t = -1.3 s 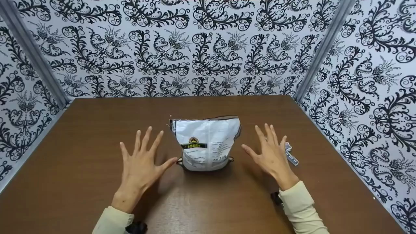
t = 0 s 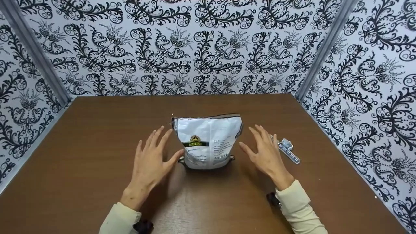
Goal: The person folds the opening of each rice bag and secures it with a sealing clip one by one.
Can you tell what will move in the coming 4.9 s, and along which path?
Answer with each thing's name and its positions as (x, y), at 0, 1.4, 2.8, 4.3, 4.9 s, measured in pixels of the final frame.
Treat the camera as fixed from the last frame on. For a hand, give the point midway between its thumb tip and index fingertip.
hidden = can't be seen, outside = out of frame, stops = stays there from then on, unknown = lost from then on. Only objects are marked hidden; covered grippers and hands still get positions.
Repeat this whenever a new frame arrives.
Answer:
left hand: (178, 142) (182, 140) (181, 132) (180, 121) (178, 120)

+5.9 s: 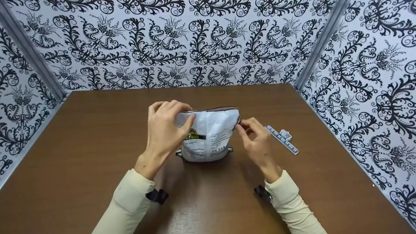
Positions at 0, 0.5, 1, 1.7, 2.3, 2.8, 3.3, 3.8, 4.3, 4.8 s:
left hand: (194, 114) (198, 114) (203, 113) (215, 114) (219, 114) (220, 114) (218, 113) (220, 113) stops

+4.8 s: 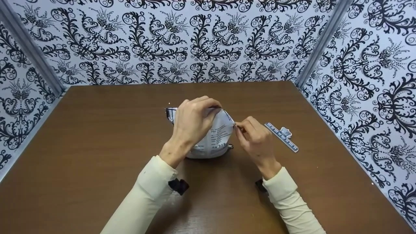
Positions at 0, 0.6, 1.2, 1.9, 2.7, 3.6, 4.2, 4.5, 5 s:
right hand: (238, 128) (237, 127) (238, 129) (238, 118) (230, 116) (226, 116) (227, 116) (227, 114) (225, 113)

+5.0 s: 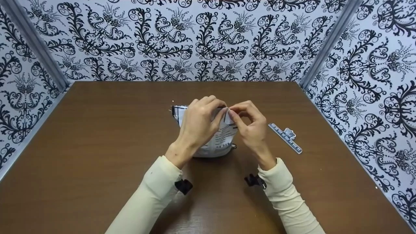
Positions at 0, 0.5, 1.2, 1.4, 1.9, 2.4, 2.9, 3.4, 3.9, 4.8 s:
right hand: (231, 113) (230, 113) (232, 116) (232, 117) (233, 118) (234, 120) (236, 122) (236, 124) (237, 125) (239, 127)

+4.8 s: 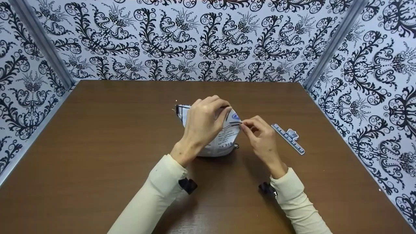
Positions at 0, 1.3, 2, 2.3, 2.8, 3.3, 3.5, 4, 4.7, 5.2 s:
piano-key patterned sealing clip: (289, 138) (289, 138) (289, 138) (289, 138) (289, 138) (289, 138) (289, 138) (289, 138) (289, 138) (282, 135)
right hand: (242, 127) (242, 128) (242, 128) (243, 128) (251, 125) (262, 125) (266, 126) (273, 128) (282, 131) (286, 133)

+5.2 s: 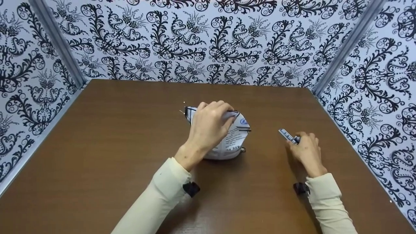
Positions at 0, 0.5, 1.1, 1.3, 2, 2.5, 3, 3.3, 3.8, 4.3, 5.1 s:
piano-key patterned sealing clip: (293, 140) (292, 141) (292, 146) (292, 146) (289, 147) (286, 148) (283, 136) (280, 131) (277, 130) (268, 133) (264, 140)
right hand: (294, 139) (298, 139) (298, 143) (299, 144) (296, 142) (291, 140) (292, 131) (289, 129) (285, 128) (275, 133) (268, 142)

